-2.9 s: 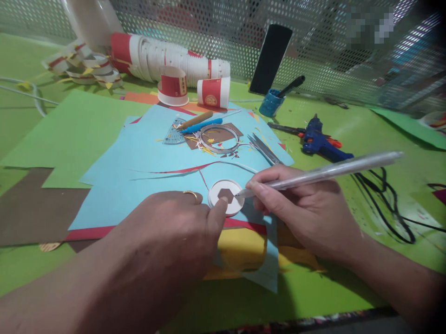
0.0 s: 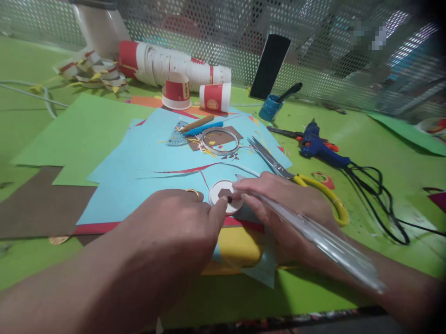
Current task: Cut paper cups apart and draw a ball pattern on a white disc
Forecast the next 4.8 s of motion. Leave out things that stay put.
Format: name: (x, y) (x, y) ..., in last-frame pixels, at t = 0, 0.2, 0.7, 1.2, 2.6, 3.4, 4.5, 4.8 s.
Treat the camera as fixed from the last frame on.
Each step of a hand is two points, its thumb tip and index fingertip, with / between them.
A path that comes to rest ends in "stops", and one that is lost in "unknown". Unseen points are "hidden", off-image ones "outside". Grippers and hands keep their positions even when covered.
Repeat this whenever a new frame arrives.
silver pen: (310, 232) (305, 231) (291, 219) (375, 216) (305, 200) (304, 199) (312, 194) (320, 207)
left hand: (193, 234)/(215, 220) (198, 222)/(216, 210) (202, 204)/(227, 198) (201, 205)/(229, 198) (202, 208)/(230, 199) (201, 208)/(227, 203) (201, 209)/(229, 201) (202, 208)/(229, 199)
right hand: (239, 199)/(231, 203) (244, 204)/(229, 201) (243, 207)/(232, 206) (262, 201)/(247, 198) (242, 204)/(235, 206) (241, 206)/(238, 208) (250, 201)/(246, 207) (260, 185)/(251, 173)

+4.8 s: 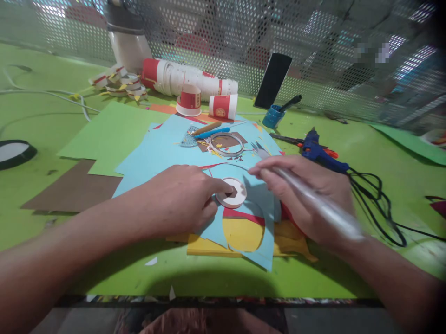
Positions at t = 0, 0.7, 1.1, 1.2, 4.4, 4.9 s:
silver pen: (310, 197) (253, 203) (242, 201) (241, 201) (300, 174) (302, 173)
left hand: (210, 200)/(233, 195) (215, 198)/(223, 197) (212, 206)/(216, 205) (212, 208)/(216, 209) (220, 205)/(223, 216) unknown
right hand: (261, 179)/(254, 170) (230, 207)/(226, 183) (224, 209)/(228, 184) (224, 210)/(229, 186) (252, 181)/(246, 187) (255, 180)/(249, 185)

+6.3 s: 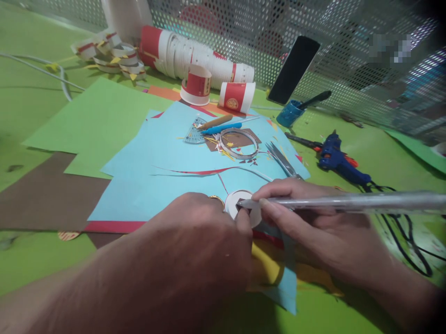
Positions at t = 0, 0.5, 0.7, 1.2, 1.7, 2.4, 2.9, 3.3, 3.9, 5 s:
silver pen: (341, 202) (344, 195) (345, 195) (367, 203) (325, 230) (292, 232) (295, 219) (301, 212) (294, 212) (299, 218)
white paper disc: (243, 209) (244, 209) (244, 209) (244, 208) (250, 212) (254, 207) (264, 199) (272, 193) (268, 197) (271, 201)
brown paper hexagon: (243, 206) (243, 206) (244, 206) (244, 206) (250, 210) (253, 206) (260, 207) (267, 199) (265, 202) (266, 204)
left hand: (218, 248)/(232, 253) (221, 246)/(237, 249) (224, 245)/(236, 250) (220, 237)/(236, 229) (219, 189)/(231, 179) (248, 226)/(251, 198) (238, 218)/(247, 180) (237, 216)/(247, 178) (235, 213)/(244, 177) (235, 211)/(245, 181)
right hand: (261, 203)/(253, 209) (263, 196)/(258, 202) (265, 196)/(259, 203) (283, 188)/(271, 180) (267, 210)/(267, 187) (255, 233)/(260, 196) (266, 221)/(271, 189) (272, 215)/(278, 185) (270, 213)/(269, 190) (271, 223)/(269, 198)

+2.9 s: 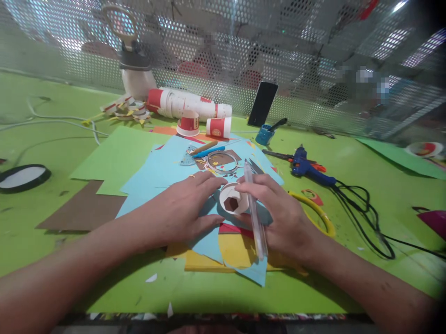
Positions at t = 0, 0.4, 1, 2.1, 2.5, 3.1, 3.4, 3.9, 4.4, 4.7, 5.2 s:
silver pen: (254, 210) (257, 205) (255, 206) (258, 209) (260, 217) (264, 198) (261, 210) (264, 211) (263, 213) (265, 209) (258, 217)
white paper disc: (233, 199) (237, 194) (237, 197) (239, 199) (243, 204) (249, 192) (241, 198) (240, 198) (240, 203) (244, 199) (232, 209)
brown paper hexagon: (231, 204) (235, 198) (236, 201) (235, 202) (230, 206) (224, 212) (223, 210) (221, 208) hidden hidden hidden
left hand: (221, 217)/(226, 188) (220, 215)/(226, 186) (219, 214)/(225, 186) (218, 212)/(226, 189) (215, 209)/(224, 191) (227, 216)/(225, 213) (224, 210)/(215, 215) (214, 202)/(213, 208) (217, 211)/(216, 214) (226, 214)/(222, 217) (216, 183)/(217, 187)
right hand: (238, 215)/(235, 190) (242, 210)/(239, 187) (243, 210)/(235, 192) (242, 216)/(235, 197) (246, 218)/(236, 204) (248, 201)/(248, 187) (243, 209)/(240, 192) (243, 209)/(241, 190) (244, 211)/(241, 195) (246, 207)/(243, 192) (236, 219)/(235, 198)

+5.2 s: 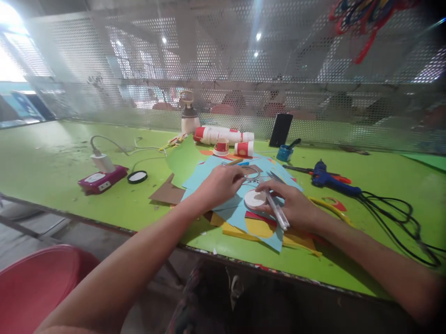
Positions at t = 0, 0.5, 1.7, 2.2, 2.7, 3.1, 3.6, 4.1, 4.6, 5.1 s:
silver pen: (275, 207) (270, 210) (291, 262) (286, 249) (288, 238) (289, 240) (288, 249) (313, 210) (309, 176) (298, 183)
stack of blue and yellow paper sheets: (233, 199) (233, 199) (233, 199) (235, 194) (235, 191) (234, 190) (234, 191) (225, 182) stops
left hand: (243, 180)/(244, 185) (258, 207)/(264, 203) (226, 245)/(233, 249) (236, 245)/(245, 251) (248, 232)/(252, 233) (244, 232)/(246, 238) (242, 243)/(241, 253) (256, 211)/(252, 197) (257, 214)/(253, 200) (254, 218)/(247, 201)
right hand: (258, 207)/(257, 194) (255, 212)/(256, 202) (277, 238)/(272, 245) (274, 228)/(265, 230) (277, 220)/(266, 218) (276, 220)/(267, 220) (276, 228)/(264, 227) (283, 210)/(274, 204) (278, 177)/(278, 188) (272, 183)/(272, 193)

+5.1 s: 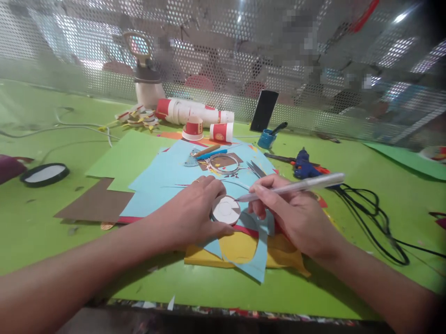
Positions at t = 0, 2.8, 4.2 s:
silver pen: (293, 187) hidden (270, 209)
left hand: (229, 228)/(221, 205) (229, 222)/(232, 195) (231, 219)/(231, 196)

